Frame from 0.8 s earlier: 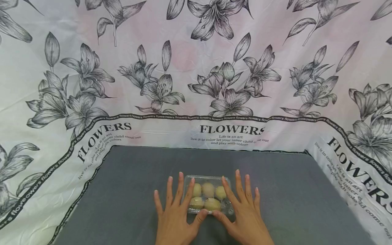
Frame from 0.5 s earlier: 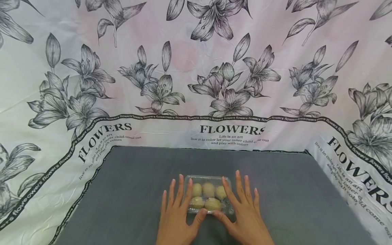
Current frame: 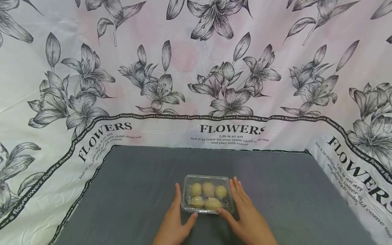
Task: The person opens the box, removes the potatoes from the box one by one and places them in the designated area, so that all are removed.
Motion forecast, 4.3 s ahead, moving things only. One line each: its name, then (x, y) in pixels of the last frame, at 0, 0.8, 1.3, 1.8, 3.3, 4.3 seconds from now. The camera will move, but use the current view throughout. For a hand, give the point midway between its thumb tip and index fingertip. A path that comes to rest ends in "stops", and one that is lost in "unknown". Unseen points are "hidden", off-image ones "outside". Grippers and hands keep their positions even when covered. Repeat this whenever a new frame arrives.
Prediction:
right hand: (226, 193) (223, 198) (223, 197) (224, 198) (227, 181) (232, 165)

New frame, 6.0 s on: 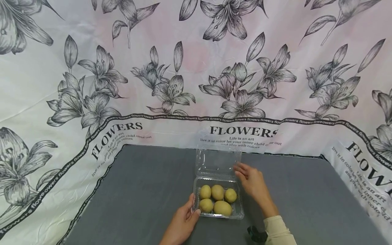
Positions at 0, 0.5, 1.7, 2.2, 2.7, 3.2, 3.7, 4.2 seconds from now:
right hand: (239, 167) (239, 168) (240, 170) (229, 170) (211, 194) (213, 200) (206, 201) (207, 203)

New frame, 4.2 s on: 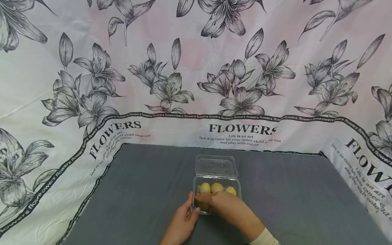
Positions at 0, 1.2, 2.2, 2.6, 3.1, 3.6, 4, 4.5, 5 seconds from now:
small yellow potato: (205, 205) (207, 201) (235, 180) (243, 178) (250, 180) (251, 183) stops
right hand: (207, 201) (220, 191) (243, 179) (246, 176) (251, 178) (252, 181) (252, 182) (253, 181) (255, 180)

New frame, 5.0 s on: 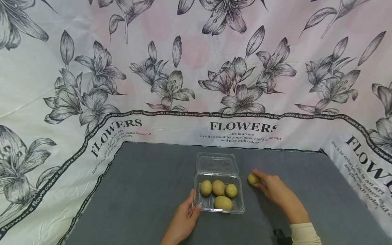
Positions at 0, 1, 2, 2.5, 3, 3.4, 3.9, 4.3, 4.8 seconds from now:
right hand: (256, 178) (245, 176) (227, 197) unknown

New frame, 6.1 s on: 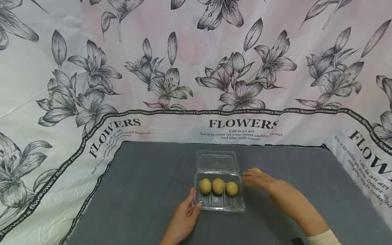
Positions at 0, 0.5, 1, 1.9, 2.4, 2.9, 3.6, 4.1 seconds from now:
large oval yellow potato: hidden (263, 179) (270, 178) (272, 177) (273, 177) (273, 180) stops
right hand: (260, 184) (272, 180) (277, 179) (279, 177) (277, 176) (275, 178) (269, 177) (241, 177)

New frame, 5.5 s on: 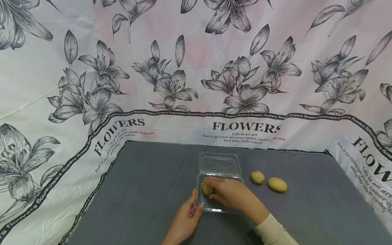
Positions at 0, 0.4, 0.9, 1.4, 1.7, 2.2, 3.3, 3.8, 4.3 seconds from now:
small yellow potato: (207, 189) (207, 188) (207, 188) (207, 189) (207, 190) (209, 189) (237, 177) (249, 180) (252, 186)
right hand: (210, 188) (208, 188) (208, 190) (208, 191) (209, 191) (210, 190) (236, 177) (248, 179) (252, 186)

